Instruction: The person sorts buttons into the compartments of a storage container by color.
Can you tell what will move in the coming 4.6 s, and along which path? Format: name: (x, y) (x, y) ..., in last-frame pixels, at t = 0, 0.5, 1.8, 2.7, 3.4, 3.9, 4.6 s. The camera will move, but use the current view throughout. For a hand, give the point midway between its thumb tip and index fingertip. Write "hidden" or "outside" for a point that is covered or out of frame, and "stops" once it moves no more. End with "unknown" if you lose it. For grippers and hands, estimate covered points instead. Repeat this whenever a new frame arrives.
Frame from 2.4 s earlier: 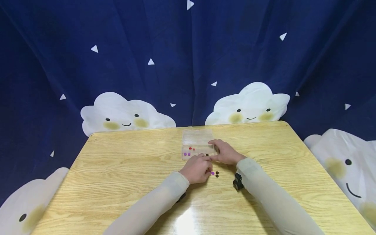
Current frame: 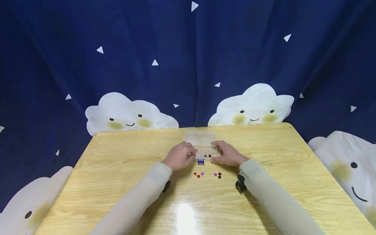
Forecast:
purple button: (198, 157) (190, 148) (192, 153) hidden hidden hidden hidden
left hand: (196, 156) (191, 148) (193, 152) (191, 155) (198, 168) (197, 172) (197, 173)

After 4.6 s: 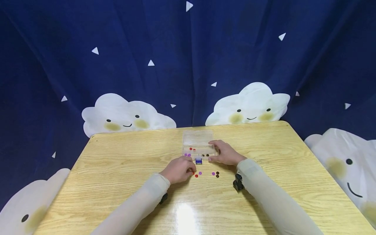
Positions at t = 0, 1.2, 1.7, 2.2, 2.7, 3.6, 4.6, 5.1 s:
red button: (193, 173) (193, 174) (193, 173) (186, 164) (183, 154) (182, 145) (194, 145) (194, 148)
left hand: (195, 173) (194, 174) (193, 173) (187, 163) (183, 153) (183, 145) (196, 146) (195, 146)

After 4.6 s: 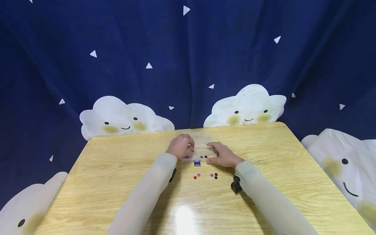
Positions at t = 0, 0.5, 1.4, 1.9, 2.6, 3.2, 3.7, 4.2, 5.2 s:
purple button: (199, 175) (199, 175) (199, 175) (199, 175) (199, 175) hidden hidden (197, 173) (183, 156)
left hand: (194, 147) (194, 148) (197, 172) (195, 175) (200, 175) (201, 174) (200, 175) (199, 173) (184, 157)

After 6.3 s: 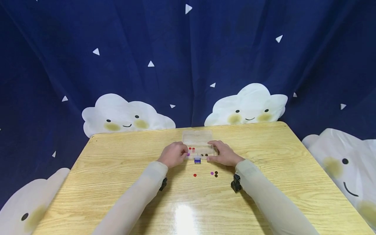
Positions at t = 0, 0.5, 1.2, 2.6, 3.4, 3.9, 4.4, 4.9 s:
left hand: (189, 154) (190, 154) (191, 153) (198, 162) (216, 172) stops

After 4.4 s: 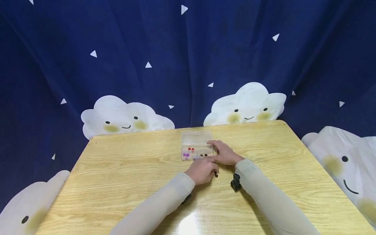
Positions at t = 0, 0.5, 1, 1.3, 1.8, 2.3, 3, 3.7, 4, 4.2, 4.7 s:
dark brown button: (216, 172) hidden hidden hidden hidden (206, 170) (194, 157) (194, 152) (197, 151) (199, 152) (201, 153)
left hand: (217, 173) (217, 173) (216, 172) (215, 173) (214, 173) (207, 170) (194, 159) (195, 152) (198, 151) (201, 151) (204, 151)

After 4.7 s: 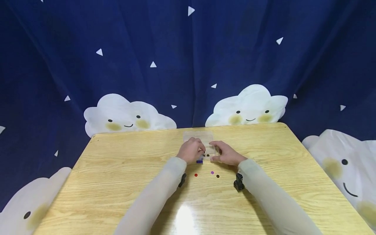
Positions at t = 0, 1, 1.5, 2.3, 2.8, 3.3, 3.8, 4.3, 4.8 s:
dark brown button: (218, 176) (218, 176) (218, 176) (218, 176) (217, 176) (216, 177) (215, 177) (198, 164) (184, 151)
left hand: (206, 151) (208, 164) (215, 176) (219, 177) (219, 178) (217, 179) (215, 178) (199, 165) (185, 150)

